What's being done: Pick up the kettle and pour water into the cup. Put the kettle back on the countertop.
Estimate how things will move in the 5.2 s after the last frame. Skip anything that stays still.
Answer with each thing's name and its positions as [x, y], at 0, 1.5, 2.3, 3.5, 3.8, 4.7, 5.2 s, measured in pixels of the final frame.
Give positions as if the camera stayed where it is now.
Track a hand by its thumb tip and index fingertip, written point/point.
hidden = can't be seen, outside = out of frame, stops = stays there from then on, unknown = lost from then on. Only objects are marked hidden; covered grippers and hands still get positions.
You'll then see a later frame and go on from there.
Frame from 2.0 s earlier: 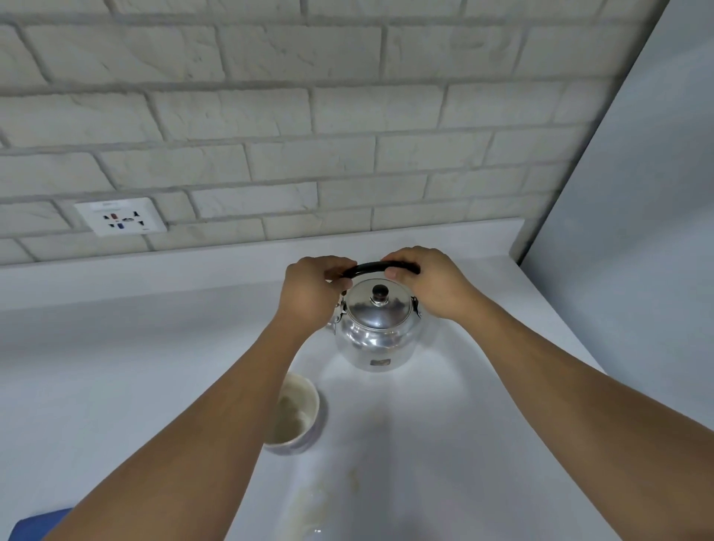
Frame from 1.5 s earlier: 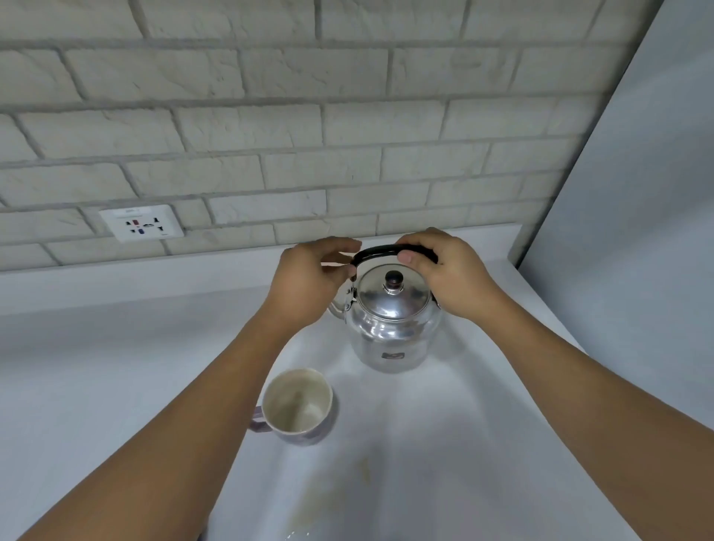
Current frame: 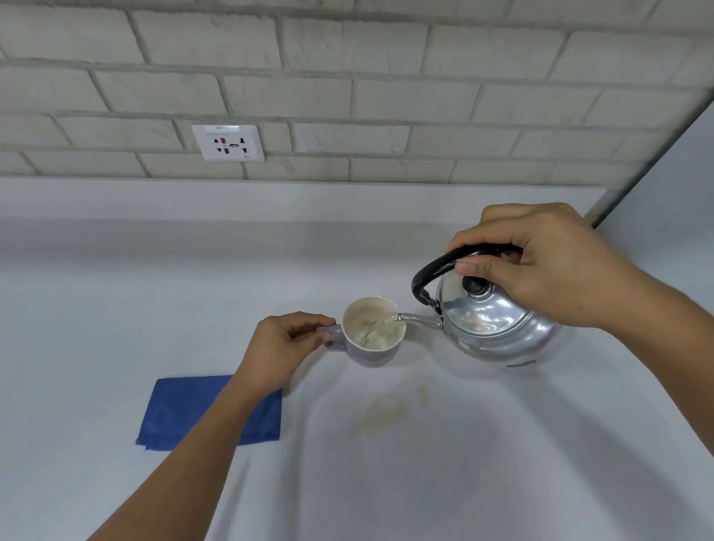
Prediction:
silver kettle with black handle: [494, 312] [513, 305] [517, 306] [500, 312] [491, 285] [463, 272] [461, 273]
left hand: [323, 336]/[330, 323] [323, 337]/[329, 323] [322, 337]/[329, 325] [365, 281]/[367, 267] [441, 246]/[441, 221] [444, 237]/[448, 228] [441, 237]/[443, 229]
right hand: [460, 267]/[448, 261] [446, 254]/[435, 257] [437, 256]/[428, 258] [514, 250]/[513, 240] [508, 219]/[510, 209] [487, 223]/[482, 217] [483, 221]/[480, 216]

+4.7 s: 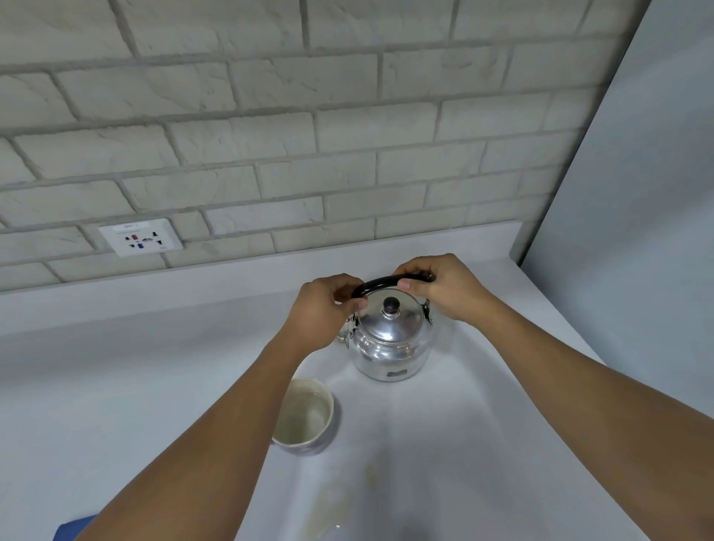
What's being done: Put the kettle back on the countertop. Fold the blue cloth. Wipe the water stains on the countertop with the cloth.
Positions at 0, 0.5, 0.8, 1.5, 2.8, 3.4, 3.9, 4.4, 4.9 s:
blue cloth: [71, 530] [71, 530] [71, 530] [71, 530] outside outside outside outside [424, 532]
left hand: [363, 303]/[365, 293] [362, 302]/[364, 292] [358, 307]/[360, 287] [186, 451]/[192, 413] outside outside outside outside/[222, 520] outside/[225, 522]
right hand: [399, 283]/[393, 279] [398, 281]/[393, 276] [397, 284]/[391, 276] [223, 427]/[217, 408] [174, 534]/[174, 536] outside outside outside [414, 489]/[433, 457]

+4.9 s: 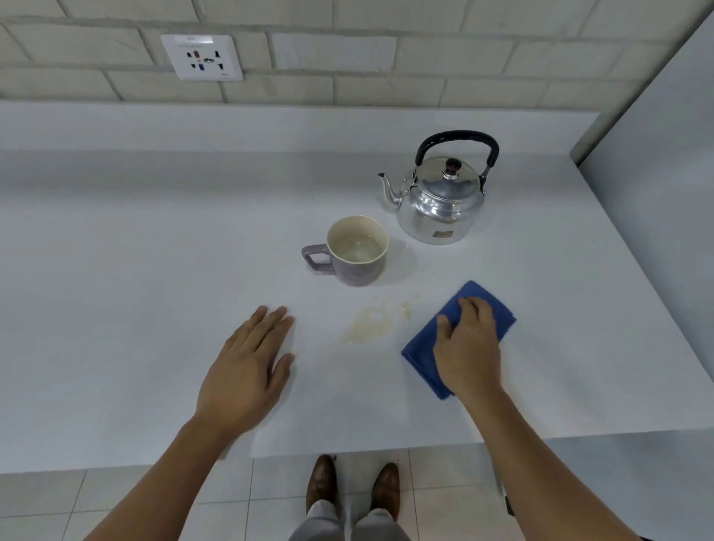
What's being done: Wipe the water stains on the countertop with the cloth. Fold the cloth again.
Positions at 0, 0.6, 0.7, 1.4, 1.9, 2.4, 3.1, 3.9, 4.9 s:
blue cloth: [457, 338] [484, 313] [463, 297] [438, 331] [402, 376] [340, 370] [322, 368] [352, 391] [290, 361]
left hand: [287, 353]/[286, 318] [287, 353]/[286, 318] [288, 353]/[286, 318] [288, 364]/[286, 320] [284, 368]/[285, 322] [285, 370]/[280, 319] [271, 366]/[263, 308] [308, 359]/[305, 339] [246, 346]/[249, 330]
right hand: [445, 321]/[463, 303] [467, 318]/[477, 286] [446, 299]/[453, 268] [422, 334]/[424, 300] [400, 390]/[388, 350] [329, 388]/[317, 346] [318, 387]/[295, 355] [386, 401]/[411, 367] [337, 342]/[344, 331]

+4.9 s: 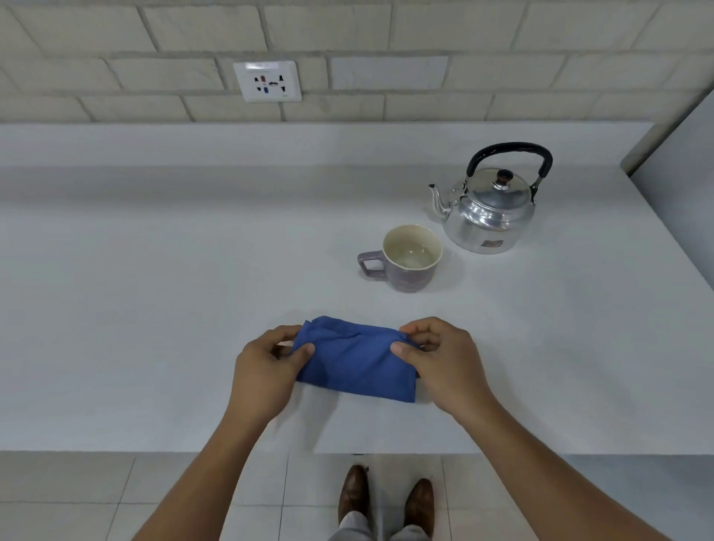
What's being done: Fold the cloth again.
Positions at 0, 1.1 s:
blue cloth: [354, 359] [268, 319]
left hand: [306, 345]/[309, 331] [228, 314]/[217, 290]
right hand: [394, 345]/[401, 334] [306, 304]/[315, 301]

